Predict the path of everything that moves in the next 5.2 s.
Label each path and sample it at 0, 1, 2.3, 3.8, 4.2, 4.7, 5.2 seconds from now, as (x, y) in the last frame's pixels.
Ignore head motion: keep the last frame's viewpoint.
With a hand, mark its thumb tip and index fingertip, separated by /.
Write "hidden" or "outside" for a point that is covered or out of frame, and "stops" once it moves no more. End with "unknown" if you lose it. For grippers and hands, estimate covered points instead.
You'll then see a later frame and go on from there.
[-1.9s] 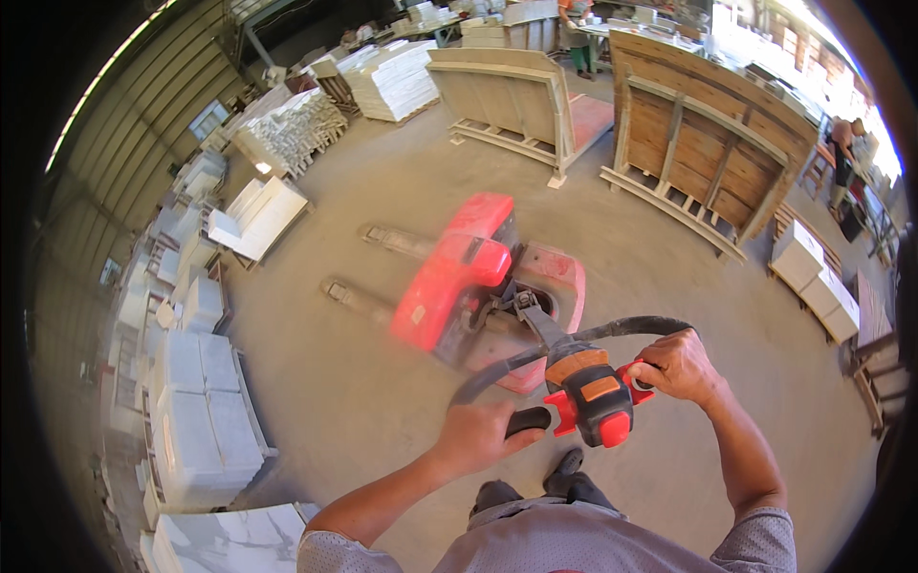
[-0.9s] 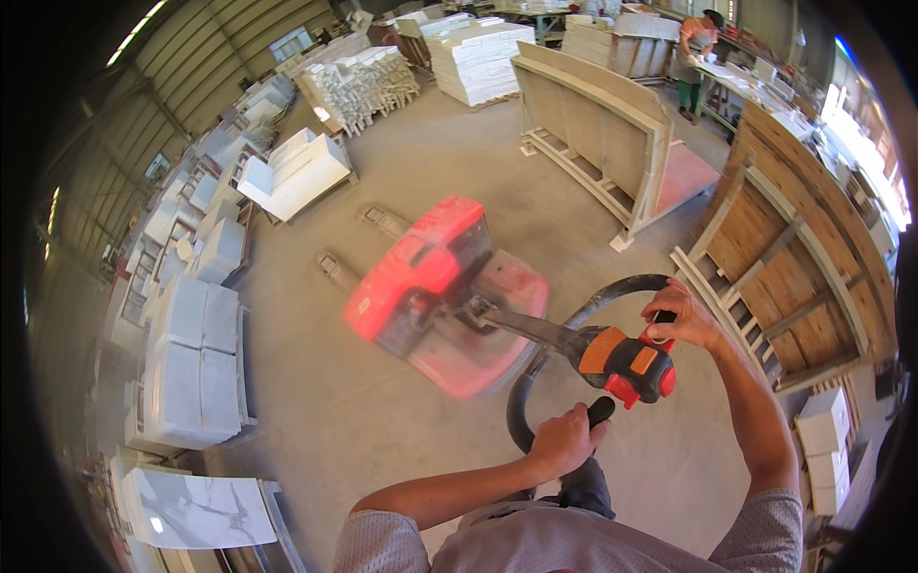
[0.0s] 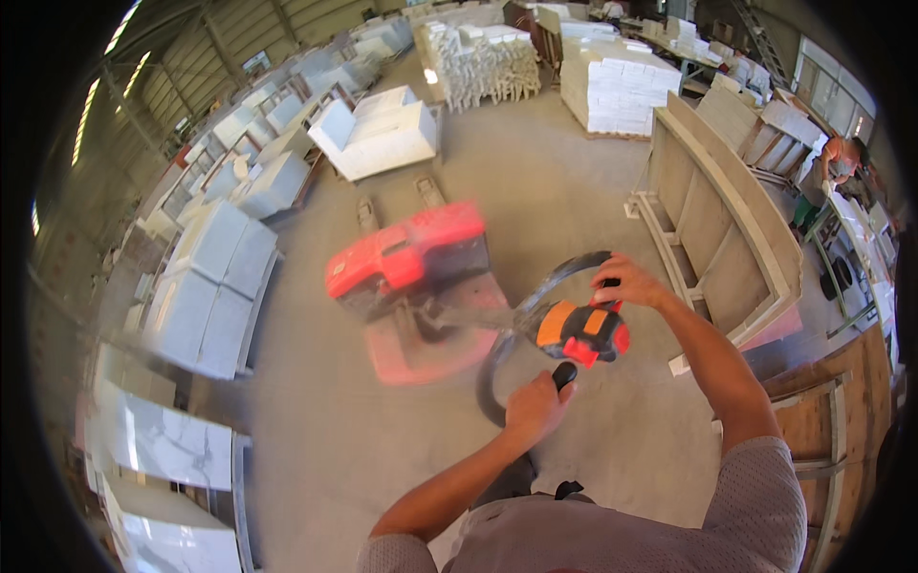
red electric pallet jack: (417, 286) (362, 268) (373, 237) (383, 191) stops
left hand: (571, 386)/(545, 391) (298, 406)/(310, 425) (254, 339)/(264, 356) (304, 314)/(305, 334) (301, 313)/(303, 332) (320, 281)/(322, 299) (335, 265)/(338, 280)
right hand: (596, 302)/(596, 293) (380, 360)/(420, 350) (322, 323)/(360, 343) (378, 338)/(383, 309) (372, 330)/(380, 304) (392, 294)/(393, 268) (424, 280)/(403, 247)

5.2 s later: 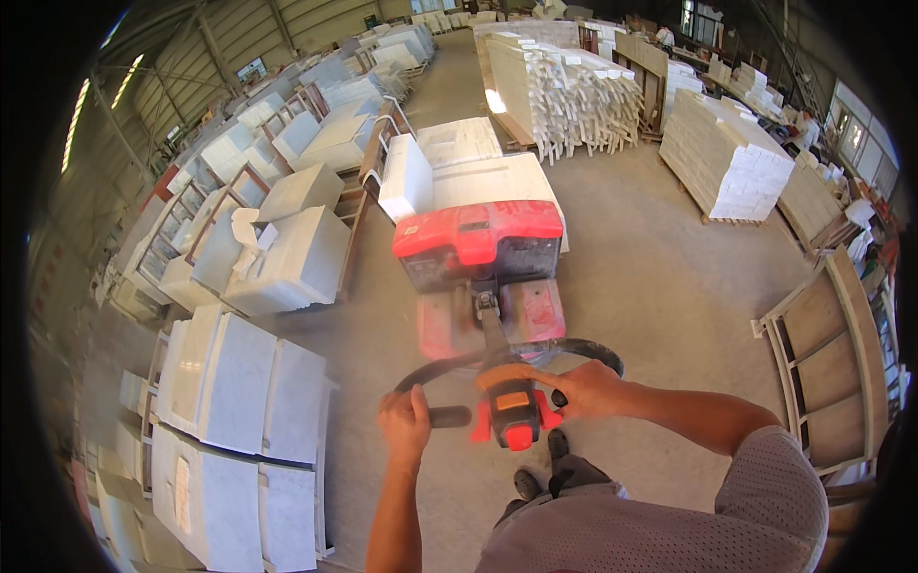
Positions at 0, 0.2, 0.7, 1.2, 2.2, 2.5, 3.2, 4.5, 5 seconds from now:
red electric pallet jack: (480, 269) (480, 272) (479, 271) (481, 291) (530, 319) (510, 321) (481, 336) hidden (490, 332)
pallet of white stone slabs: (470, 172) (466, 174) (464, 173) (461, 185) (489, 179) (459, 189) (407, 199) hidden (422, 193)
left hand: (416, 389)/(419, 407) (422, 383)/(424, 399) (420, 398)/(425, 417) (408, 422)/(416, 441) (470, 335)/(475, 354) (415, 366)/(403, 376) (570, 505)/(576, 502) (614, 561)/(621, 553) (610, 565)/(615, 557)
right hand: (558, 420)/(524, 372) (564, 409)/(530, 367) (565, 415)/(561, 396) (558, 442)/(563, 421) (609, 357)/(582, 314) (547, 348)/(534, 317) (461, 317)/(451, 301) unknown

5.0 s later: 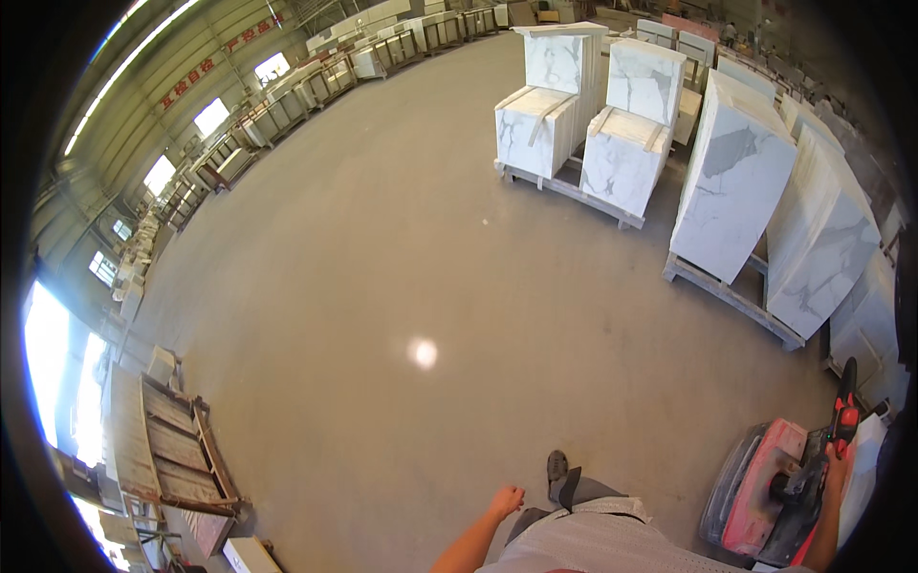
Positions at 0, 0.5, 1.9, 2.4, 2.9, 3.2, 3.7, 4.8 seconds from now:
red electric pallet jack: (789, 494) (783, 473) hidden hidden (732, 397) (721, 404) (737, 401) (666, 399)
pallet of white stone slabs: (865, 466) (864, 459) hidden hidden hidden hidden (835, 354) (784, 383)
left hand: (520, 483)/(520, 490) (482, 470)/(483, 476) (474, 457)/(477, 469) (454, 445)/(457, 453) (481, 410)/(489, 416) (423, 324)/(435, 316) (191, 382)/(174, 380) (217, 277)/(207, 272)

